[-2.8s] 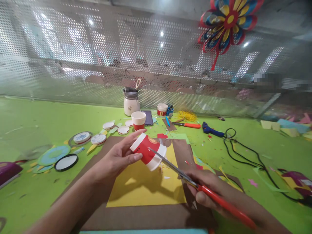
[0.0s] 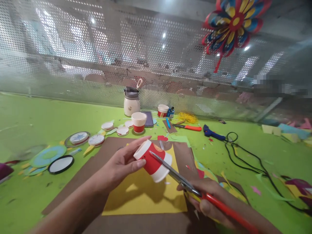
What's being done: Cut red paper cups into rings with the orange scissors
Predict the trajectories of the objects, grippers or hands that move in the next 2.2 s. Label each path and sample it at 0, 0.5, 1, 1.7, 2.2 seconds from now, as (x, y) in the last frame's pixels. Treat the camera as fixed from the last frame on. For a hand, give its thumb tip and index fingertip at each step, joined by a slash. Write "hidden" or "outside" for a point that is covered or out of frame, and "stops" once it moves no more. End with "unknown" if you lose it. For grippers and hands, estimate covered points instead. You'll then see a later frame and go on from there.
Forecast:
left hand: (144, 159)/(150, 138) (143, 158)/(149, 137) (144, 158)/(148, 137) (145, 159)/(149, 139) (143, 161)/(144, 142)
right hand: (203, 208)/(177, 194) (198, 213)/(183, 205) (195, 217)/(179, 203) (193, 219)/(181, 208) (202, 205)/(181, 197)

